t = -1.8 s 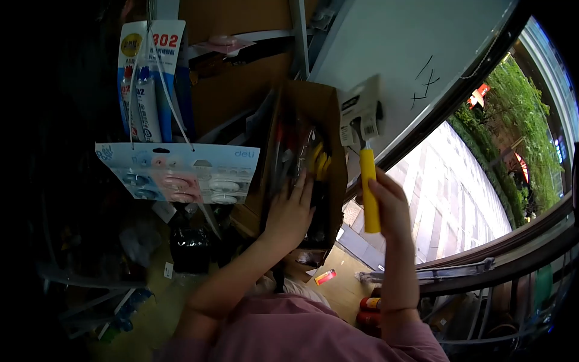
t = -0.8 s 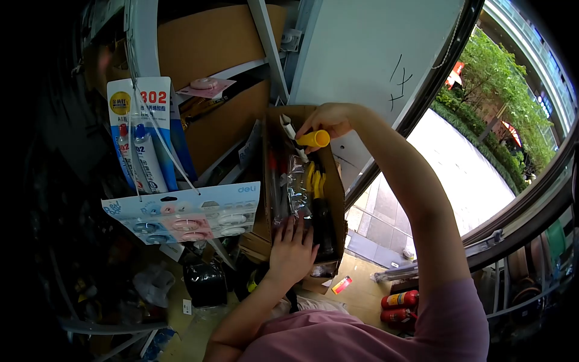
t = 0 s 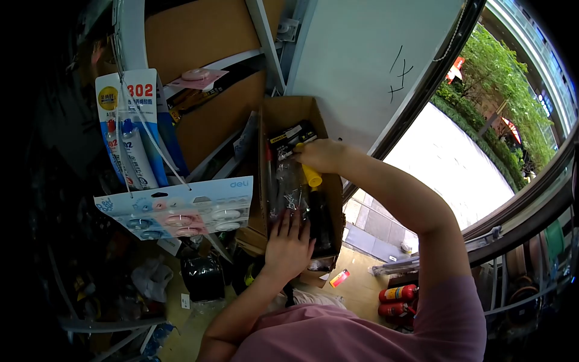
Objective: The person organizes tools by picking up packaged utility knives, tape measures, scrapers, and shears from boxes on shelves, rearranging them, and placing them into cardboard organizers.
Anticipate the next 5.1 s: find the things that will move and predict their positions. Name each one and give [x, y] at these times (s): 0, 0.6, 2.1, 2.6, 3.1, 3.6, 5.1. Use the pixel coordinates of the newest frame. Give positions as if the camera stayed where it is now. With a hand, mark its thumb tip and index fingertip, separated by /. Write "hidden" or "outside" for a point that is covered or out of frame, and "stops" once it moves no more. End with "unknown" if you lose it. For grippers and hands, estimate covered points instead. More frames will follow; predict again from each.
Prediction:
yellow-handled scraper with card packaging: [304, 159] [298, 170] [282, 170] [282, 170] [282, 170] [282, 170] [313, 165]
red-handled scraper in clear plastic: [289, 190] [289, 190] [284, 207] [287, 214] [293, 200] [291, 201] [286, 189]
left hand: [311, 240]/[307, 223] [311, 244]/[304, 224] [281, 262]/[274, 256] [287, 265]/[283, 252] [285, 266]/[282, 252] [286, 266]/[283, 252] [305, 246]/[303, 229]
right hand: [309, 164]/[303, 161] [310, 177]/[300, 172] [300, 242]/[293, 234] [309, 243]/[294, 235] [308, 236]/[298, 222] [309, 238]/[307, 230] [329, 203]/[323, 171]

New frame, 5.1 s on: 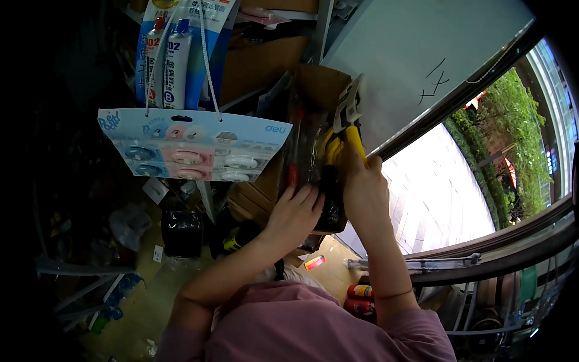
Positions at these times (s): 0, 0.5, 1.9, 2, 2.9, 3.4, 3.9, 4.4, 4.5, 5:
yellow-handled scraper with card packaging: [353, 134] [347, 134] [332, 160] [334, 168] stops
red-handled scraper in clear plastic: [307, 156] [307, 156] [307, 156] [307, 156] [316, 153] [306, 142] [308, 148] [303, 151] stops
left hand: [314, 216]/[316, 197] [313, 215]/[316, 189] [319, 218]/[318, 191] [316, 209]/[311, 179] [331, 194]/[328, 168] [311, 166]/[299, 141] [324, 178]/[320, 158] [330, 181]/[312, 162] [329, 181]/[313, 160] [317, 187]/[311, 155]
right hand: [353, 176]/[355, 145] [350, 177]/[355, 147] [338, 186]/[336, 167] [341, 190]/[338, 177] [335, 137]/[323, 127] [317, 124]/[304, 110] [322, 134]/[322, 126] [316, 143]/[317, 138] [314, 147]/[321, 140] [319, 145]/[306, 140]

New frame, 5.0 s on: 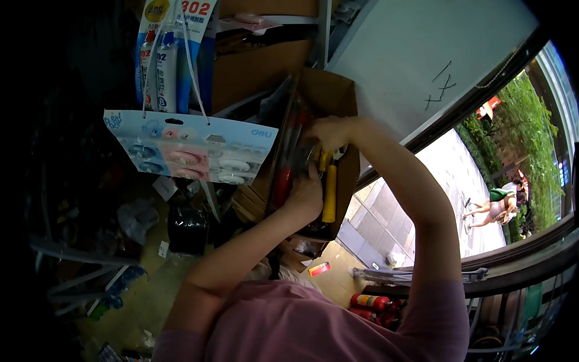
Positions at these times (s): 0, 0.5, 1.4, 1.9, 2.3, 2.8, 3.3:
long open cardboard box: [315, 155] [315, 155] [315, 161] [317, 161] [348, 199] [311, 264] [130, 294]
left hand: [312, 193]/[307, 160] [327, 208]/[332, 181] [276, 223]/[270, 198] [281, 233]/[279, 205] [278, 278]/[284, 243] [156, 307]/[188, 264] unknown
right hand: [317, 150]/[305, 144] [331, 125]/[317, 110] [332, 216]/[344, 199] [342, 214]/[341, 203] [378, 279]/[377, 251] [420, 242]/[417, 224] [216, 309]/[215, 294]

